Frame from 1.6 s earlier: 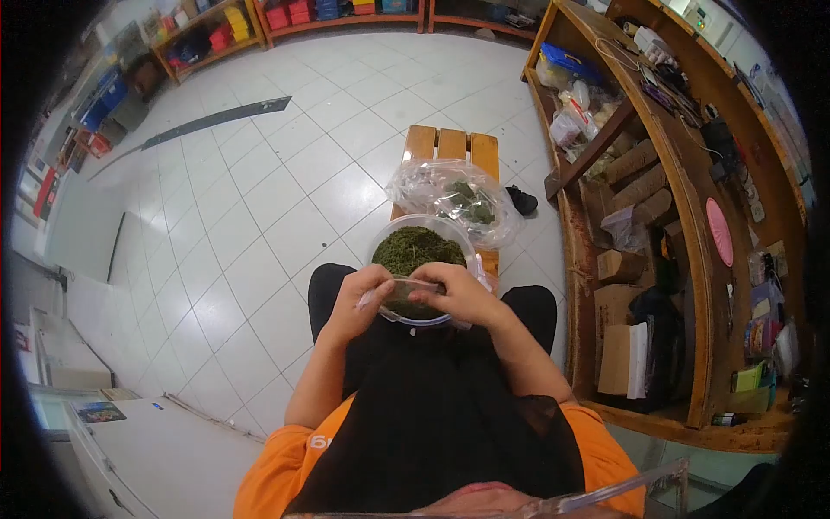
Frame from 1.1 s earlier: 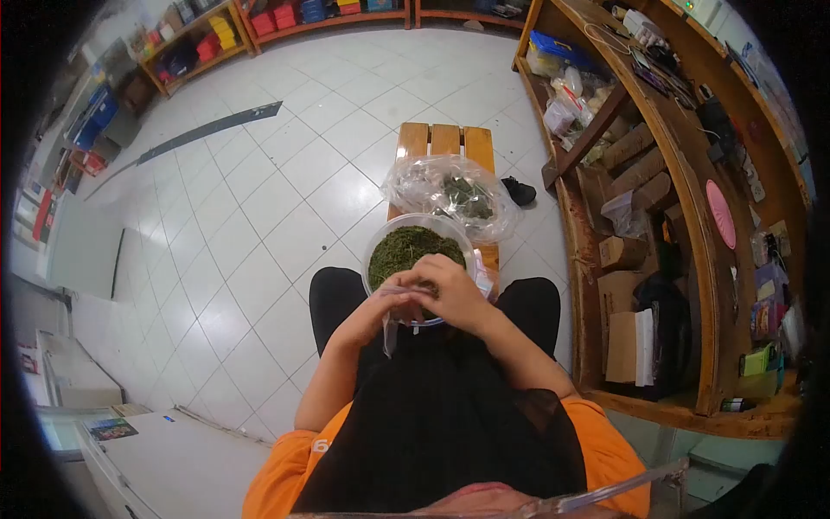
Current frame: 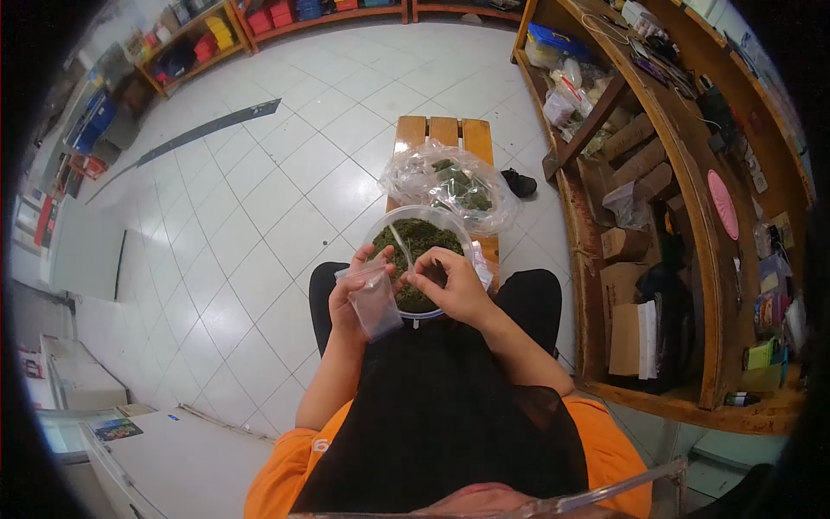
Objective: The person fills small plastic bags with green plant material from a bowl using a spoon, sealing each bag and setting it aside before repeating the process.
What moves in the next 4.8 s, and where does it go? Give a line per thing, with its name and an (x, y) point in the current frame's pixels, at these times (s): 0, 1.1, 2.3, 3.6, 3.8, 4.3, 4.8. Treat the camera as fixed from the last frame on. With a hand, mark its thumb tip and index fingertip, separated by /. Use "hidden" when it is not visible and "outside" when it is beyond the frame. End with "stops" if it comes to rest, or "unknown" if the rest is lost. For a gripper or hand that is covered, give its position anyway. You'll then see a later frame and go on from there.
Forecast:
black spoon: hidden (430, 253) (474, 229) (464, 248) hidden hidden hidden
small clear zip bag: (402, 249) (401, 275) (374, 263) (405, 280) (404, 271) (414, 276) hidden
thin stack of empty zip bags: (371, 298) (388, 301) (361, 282) (384, 292) (375, 286) (392, 308) (363, 276)
left hand: (362, 275)/(372, 250) (403, 289)/(402, 255) (393, 286)/(365, 235) (397, 271)/(396, 266) (392, 263)/(391, 255) (405, 285)/(416, 250) (352, 243)/(351, 234)
right hand: (413, 279)/(419, 274) (414, 289)/(402, 261) (474, 217)/(471, 223) (412, 272)/(399, 257) (418, 266)/(420, 262) (407, 277)/(402, 264) (423, 269)/(419, 262)

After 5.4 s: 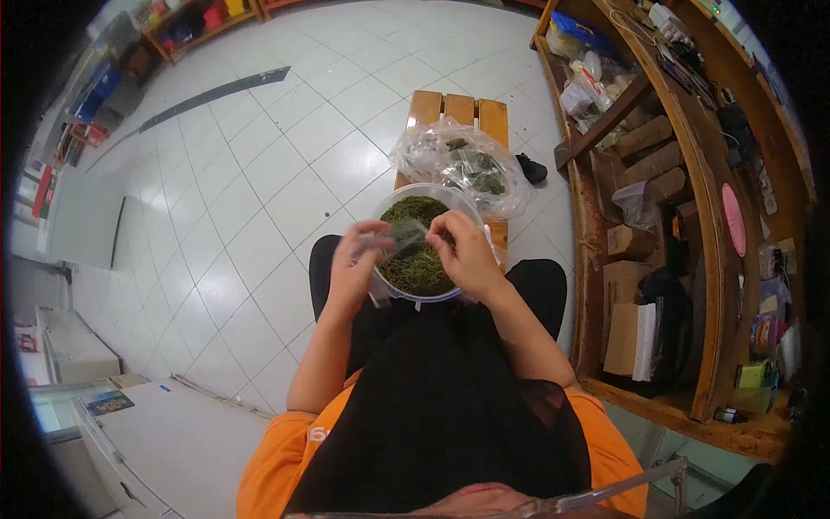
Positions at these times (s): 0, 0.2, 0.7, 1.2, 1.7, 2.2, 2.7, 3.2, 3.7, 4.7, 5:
black spoon: hidden hidden hidden hidden (464, 238) (474, 221) (454, 238) (444, 243) (474, 235) (452, 234) (442, 249)
small clear zip bag: (406, 235) (423, 219) (413, 269) (410, 258) (348, 248) (374, 250) (419, 238) (409, 251) (406, 260) hidden hidden
thin stack of empty zip bags: (367, 247) (380, 268) (402, 282) (399, 283) (337, 263) (358, 265) (404, 256) (380, 262) (373, 265) (368, 257) (390, 274)
left hand: (392, 261)/(396, 233) (406, 252)/(397, 241) (408, 265)/(404, 261) (415, 268)/(410, 240) (371, 257)/(341, 216) (385, 266)/(363, 221) (425, 258)/(412, 216) (405, 245)/(392, 230) (400, 246)/(396, 243) (391, 243)/(381, 230) (410, 258)/(406, 255)
right hand: (431, 238)/(435, 233) (420, 252)/(426, 246) (415, 274)/(420, 265) (421, 263)/(410, 239) (453, 235)/(455, 235) (477, 209)/(465, 217) (452, 240)/(448, 232) (421, 244)/(419, 230) (416, 250)/(419, 242) (425, 245)/(431, 241) (420, 260)/(426, 255)

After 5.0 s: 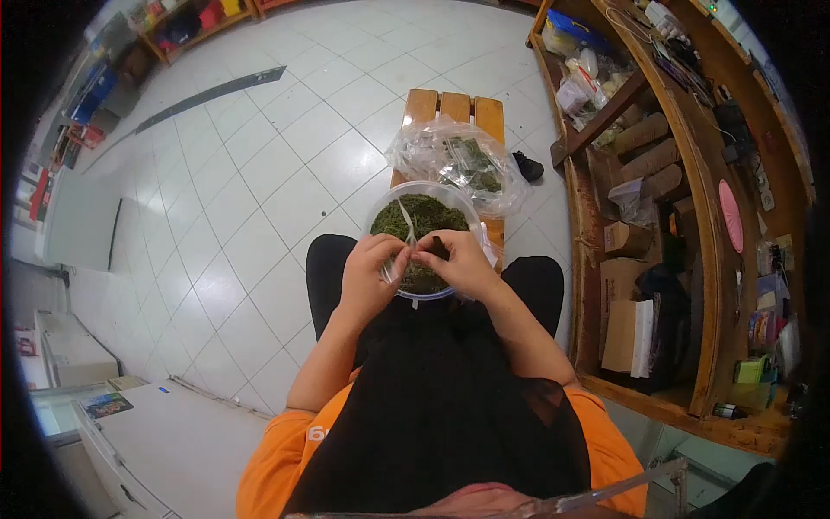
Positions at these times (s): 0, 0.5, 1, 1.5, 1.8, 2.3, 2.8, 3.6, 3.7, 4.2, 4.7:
black spoon: (438, 247) (433, 242) (429, 238) (424, 234) (434, 224) (453, 214) (485, 204) hidden hidden hidden hidden
small clear zip bag: (407, 224) (391, 233) (395, 229) (395, 232) (393, 231) (344, 233) (400, 244) (403, 248) (404, 252) (403, 258) (417, 256)
thin stack of empty zip bags: (386, 271) (389, 278) (363, 252) (357, 258) (353, 262) (346, 268) (387, 262) (370, 255) (367, 257) (369, 263) (396, 295)
left hand: (407, 255)/(403, 252) (406, 262)/(400, 243) (380, 247)/(374, 233) (406, 248)/(384, 205) (407, 242)/(384, 203) (356, 248)/(325, 202) (413, 264)/(398, 215) (397, 241)/(385, 229) (391, 241)/(384, 238) (392, 248)/(387, 243) (410, 258)/(410, 221)
right hand: (417, 257)/(422, 252) (417, 255)/(408, 238) (422, 231)/(414, 223) (411, 234)/(405, 227) (433, 219)/(427, 220) (447, 212)/(445, 211) (500, 190)/(485, 194) (421, 242)/(415, 228) (422, 245)/(415, 228) (404, 245)/(417, 249) (410, 246)/(411, 240)

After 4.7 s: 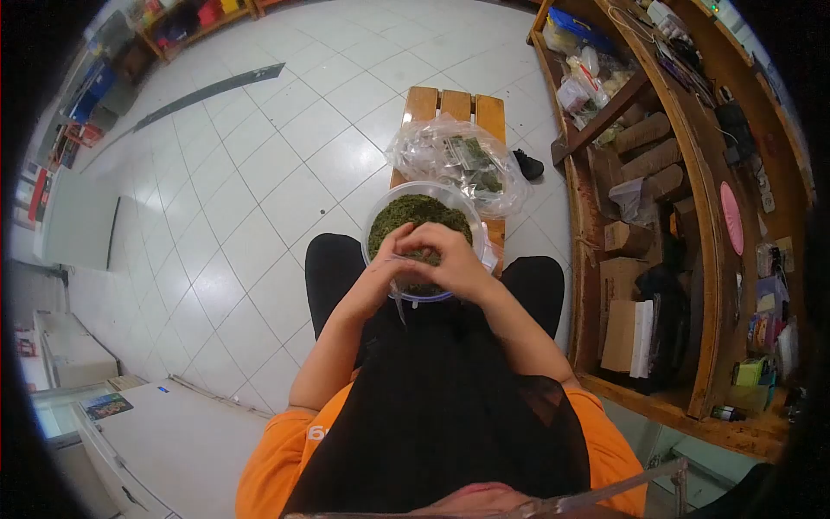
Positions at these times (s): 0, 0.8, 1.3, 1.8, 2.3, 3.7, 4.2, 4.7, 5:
black spoon: hidden hidden (473, 240) (468, 228) (464, 219) (470, 234) (476, 202) (441, 247) (445, 250)
small clear zip bag: hidden (406, 236) (400, 257) (356, 235) (369, 237) (405, 261) (467, 163) hidden hidden
small clear zip bag: hidden hidden hidden hidden hidden hidden (381, 262) (395, 232) (432, 229)
thin stack of empty zip bags: (397, 298) (389, 278) (386, 279) (342, 253) (353, 257) (378, 268) hidden hidden hidden
left hand: (411, 261)/(410, 223) (408, 257)/(400, 257) (409, 260)/(401, 244) (377, 252)/(349, 204) (387, 260)/(359, 209) (396, 256)/(399, 250) (395, 259)/(375, 201) (388, 243)/(376, 231) (414, 265)/(408, 257)
right hand: (410, 250)/(412, 243) (409, 260)/(414, 256) (414, 264)/(404, 241) (431, 237)/(435, 238) (459, 209)/(449, 216) (414, 253)/(408, 246) (450, 198)/(444, 202) (418, 256)/(422, 250) (417, 259)/(420, 254)

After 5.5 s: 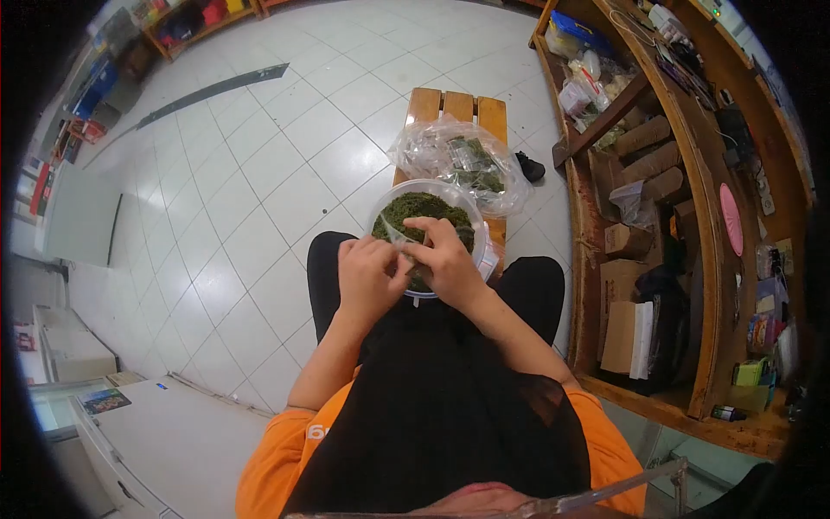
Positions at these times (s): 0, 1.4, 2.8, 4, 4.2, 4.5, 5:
small clear zip bag: (396, 237) (390, 241) (409, 253) hidden hidden hidden hidden
plastic packet of zip bags: (488, 262) (488, 262) (488, 262) (488, 262) (478, 268) (488, 266) (518, 304)
left hand: (401, 261)/(392, 261) (411, 258)/(388, 227) (397, 249)/(396, 250) (423, 159)/(421, 154) (411, 213)/(414, 206) (484, 291)/(492, 269) (515, 336)/(526, 279)
right hand: (413, 263)/(404, 243) (486, 194)/(478, 202) (423, 246)/(419, 240) (484, 227)/(491, 218) (475, 269)/(489, 240) (494, 261)/(499, 256) (517, 313)/(529, 314)

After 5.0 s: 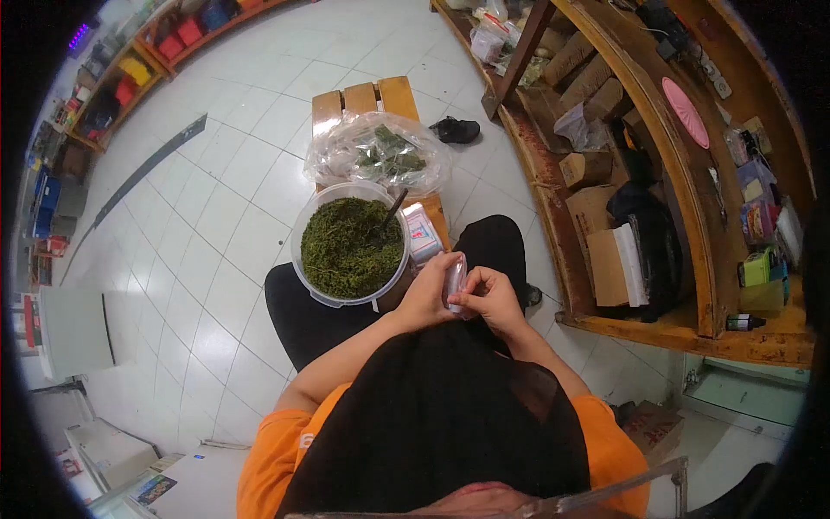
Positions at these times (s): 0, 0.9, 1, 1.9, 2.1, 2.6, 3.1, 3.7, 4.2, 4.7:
small clear zip bag: hidden hidden hidden hidden hidden hidden hidden (339, 278) (356, 247) (324, 263)
plastic packet of zip bags: (455, 283) (446, 281) (448, 282) (450, 274) (448, 275) (431, 257) (414, 274) (380, 307) (380, 307) hidden
thick stack of empty zip bags: hidden hidden hidden hidden (464, 258) (461, 245) (360, 306) (349, 314) (342, 302) (355, 309)
left hand: (467, 315)/(456, 254) (466, 294)/(442, 258) (464, 295)/(446, 261) (458, 293)/(447, 247) (456, 294)/(443, 244) (434, 286)/(411, 250) (350, 284)/(373, 264) (343, 293)/(370, 278) (358, 282)/(352, 277) (350, 289)/(342, 292)
right hand: (453, 295)/(468, 291) (461, 291)/(462, 278) (454, 294)/(454, 281) (465, 273)/(465, 266) (471, 261)/(473, 255) (471, 247)/(475, 247) (359, 289)/(338, 268) (359, 269)/(356, 264) (366, 284)/(370, 279) (355, 287)/(332, 264)

